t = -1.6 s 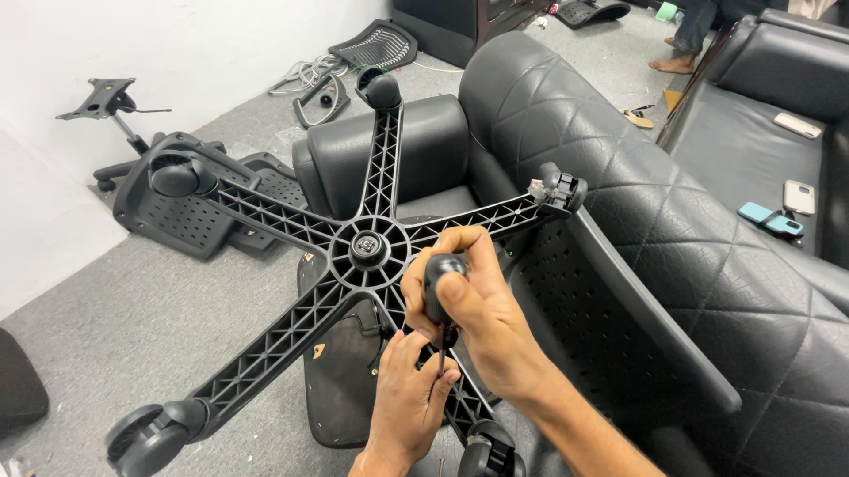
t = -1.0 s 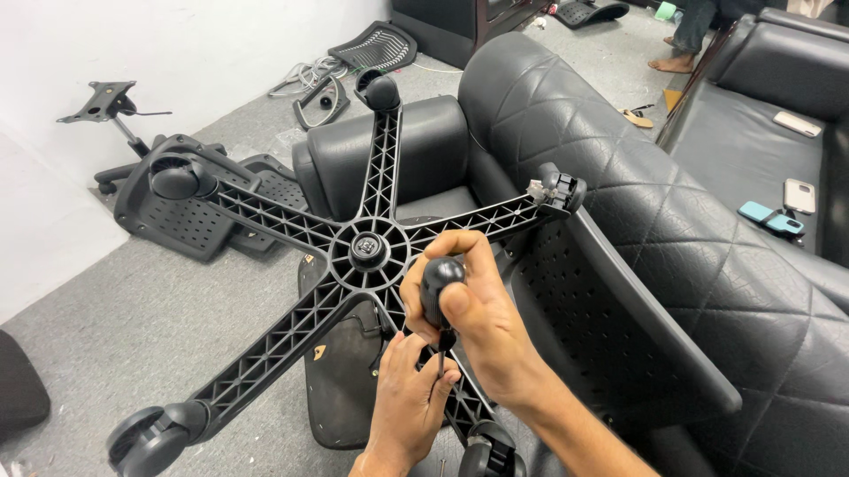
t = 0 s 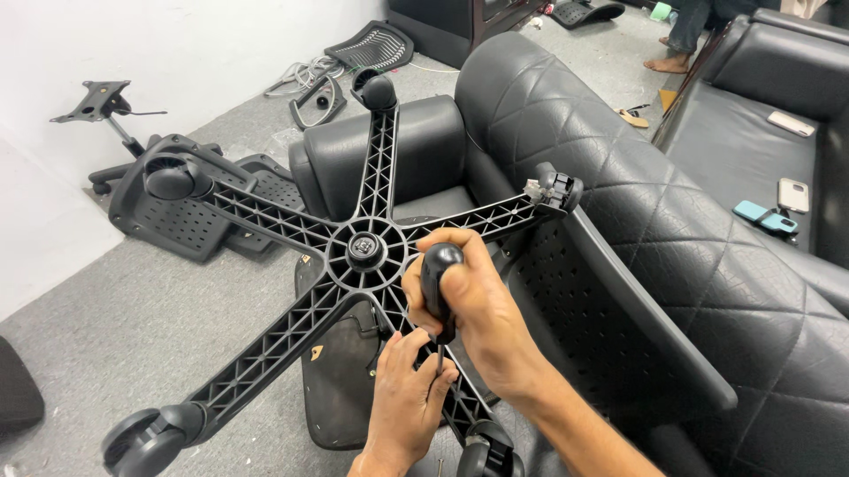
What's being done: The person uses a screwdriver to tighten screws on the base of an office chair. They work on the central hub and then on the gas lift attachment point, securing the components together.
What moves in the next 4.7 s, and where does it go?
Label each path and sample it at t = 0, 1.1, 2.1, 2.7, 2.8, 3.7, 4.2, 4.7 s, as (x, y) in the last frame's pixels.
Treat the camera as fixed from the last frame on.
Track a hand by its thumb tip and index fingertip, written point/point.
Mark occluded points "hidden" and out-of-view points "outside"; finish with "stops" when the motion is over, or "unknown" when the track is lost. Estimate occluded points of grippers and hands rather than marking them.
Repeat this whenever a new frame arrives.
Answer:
black-handled screwdriver: (442, 289) (472, 238) (438, 241) (428, 234) (425, 234) (413, 233) (413, 232) (415, 244)
left hand: (453, 370)/(446, 368) (430, 319)/(426, 308) (432, 319)/(422, 307) (431, 314)/(425, 297) (431, 315)/(425, 295) (431, 310)/(425, 302) stops
right hand: (453, 271)/(420, 251) (467, 240)/(453, 205) (421, 250)/(435, 244) (413, 247)/(428, 230) (417, 251)/(424, 235) (404, 256)/(402, 233) (394, 273)/(406, 235) (391, 278)/(406, 251)

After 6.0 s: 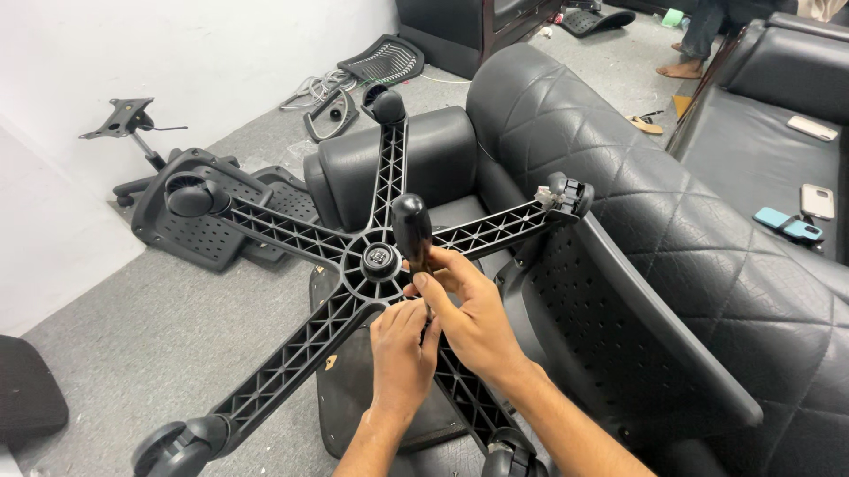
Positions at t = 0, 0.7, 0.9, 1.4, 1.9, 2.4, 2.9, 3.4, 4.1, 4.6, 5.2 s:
black-handled screwdriver: (415, 241) (435, 233) (443, 233) (438, 232) (446, 229) (444, 230) (432, 238) (426, 243) (438, 236) (437, 236) (446, 236)
right hand: (419, 284)/(413, 257) (418, 277)/(430, 247) (429, 273)/(438, 253) (432, 272)/(434, 241) (434, 268)/(436, 241) (430, 276)/(439, 242) (422, 278)/(434, 256) (421, 283)/(428, 259) (420, 283)/(431, 252) (424, 278)/(431, 249) (430, 274)/(439, 247)

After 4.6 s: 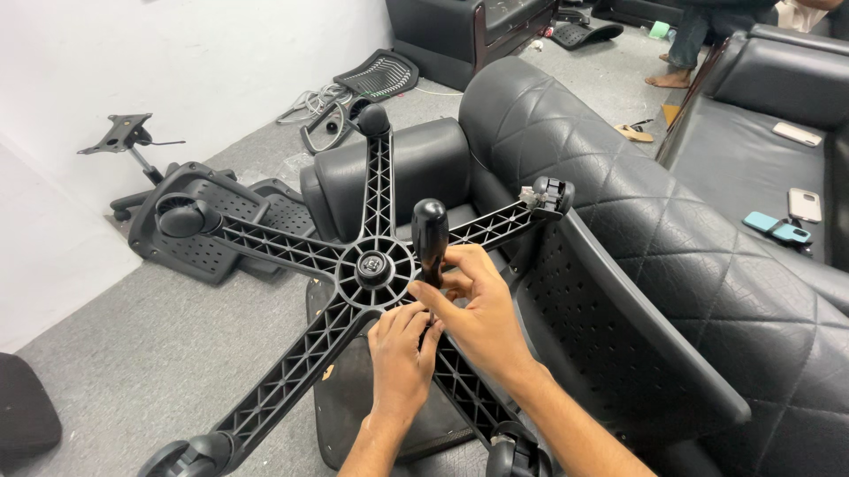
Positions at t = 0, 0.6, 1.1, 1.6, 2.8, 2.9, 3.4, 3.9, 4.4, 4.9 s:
black-handled screwdriver: (430, 245) (438, 245) (440, 247) (440, 242) (439, 238) (435, 241) (439, 250) (439, 250) (463, 246) (420, 255)
right hand: (417, 287)/(424, 257) (424, 282)/(432, 256) (423, 283)/(432, 262) (427, 280)/(433, 251) (435, 277)/(432, 249) (426, 288)/(435, 249) (418, 303)/(438, 262) (429, 302)/(434, 266) (444, 288)/(449, 260) (419, 292)/(432, 257)

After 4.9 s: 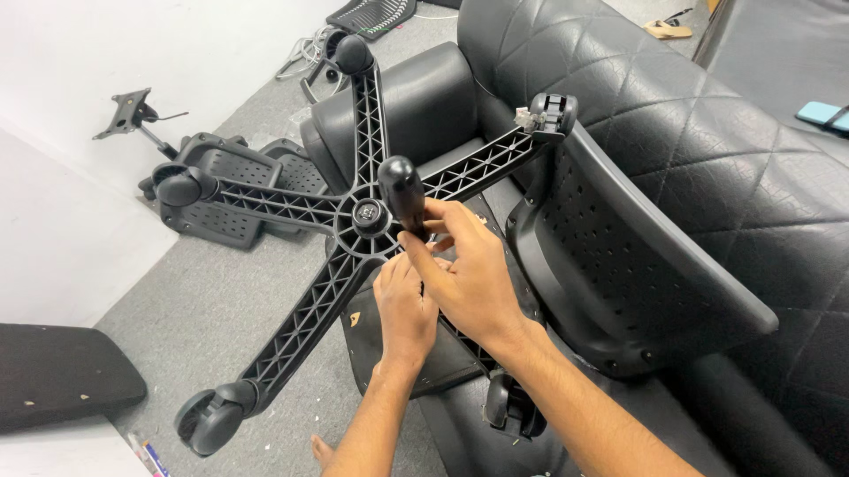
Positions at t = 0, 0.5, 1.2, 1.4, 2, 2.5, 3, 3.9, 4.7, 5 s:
black-handled screwdriver: (406, 203) (405, 207) (450, 229) (469, 220) (407, 296) (430, 322) (448, 355) (481, 365) (476, 346) (468, 341)
office chair seat with five-star wheeled base: (371, 224) (371, 224) (371, 224) (371, 224) (371, 224) (371, 224) (371, 224) (383, 283) stops
left hand: (440, 274)/(442, 265) (445, 275)/(444, 265) (430, 265)/(433, 254) (439, 260)/(438, 250) (393, 334)/(394, 326) (422, 356)/(425, 352) (421, 378)/(423, 374) (414, 369)/(417, 370) (379, 360)/(375, 380) (379, 366)/(379, 379)
right hand: (402, 242)/(412, 203) (411, 243)/(415, 208) (426, 262)/(423, 233) (438, 256)/(440, 224) (385, 325)/(389, 303) (410, 338)/(413, 322) (431, 363)/(437, 348) (460, 372)/(466, 357) (458, 355)/(465, 344) (452, 351)/(457, 345)

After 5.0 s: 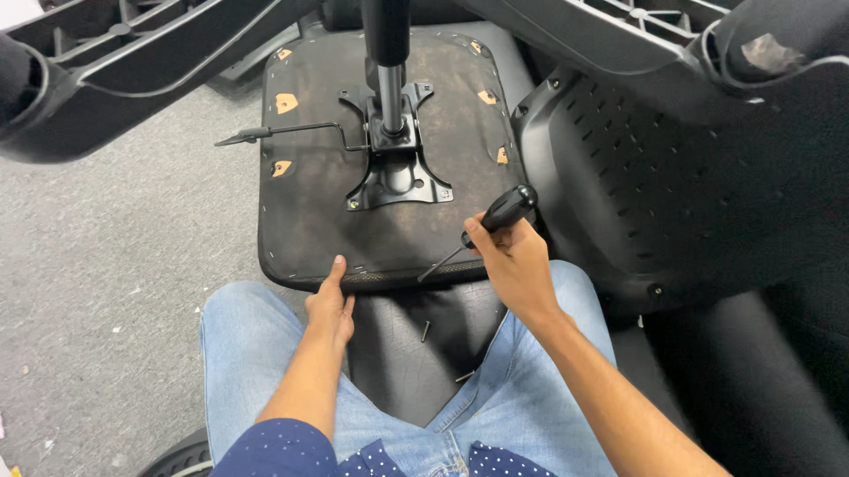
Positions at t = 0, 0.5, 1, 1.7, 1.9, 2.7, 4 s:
black-handled screwdriver: (494, 219) (483, 191) (396, 141) (369, 135) (364, 136) (345, 143) (373, 150)
office chair seat with five-star wheeled base: (393, 136) (383, 152) (339, 131) (349, 64) stops
left hand: (341, 261)/(333, 283) (372, 288)/(372, 298) (367, 285)/(380, 300) (364, 217)/(365, 212) (360, 220)/(359, 212) (364, 224)/(363, 218) (364, 231)/(363, 224)
right hand: (471, 225)/(473, 225) (457, 198)/(464, 196) (368, 166)/(385, 157) (344, 159)/(357, 146) (342, 163)/(358, 148) (318, 133)/(332, 91) (370, 103)/(361, 139)

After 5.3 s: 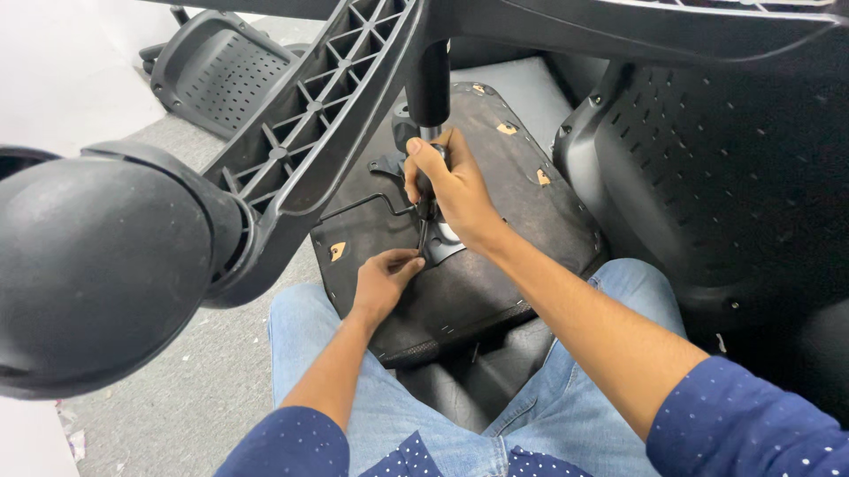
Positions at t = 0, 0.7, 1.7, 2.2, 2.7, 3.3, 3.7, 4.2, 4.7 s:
black-handled screwdriver: (426, 188) (427, 190) (428, 180) (422, 179) (418, 183) (417, 180) (410, 183) stops
left hand: (421, 262)/(416, 253) (427, 287)/(405, 257) (425, 287)/(404, 256) (424, 287)/(404, 255) (425, 286)/(403, 255) (426, 285)/(405, 254) (425, 283)/(403, 252) (398, 207)/(392, 178) (425, 202)/(404, 187)
right hand: (415, 144)/(423, 151) (425, 141)/(429, 146) (436, 129)/(422, 142) (433, 130)/(406, 146) (424, 138)/(406, 151) (425, 130)/(412, 145) (408, 141)/(412, 149) (403, 148)/(391, 149) (412, 146)/(398, 145)

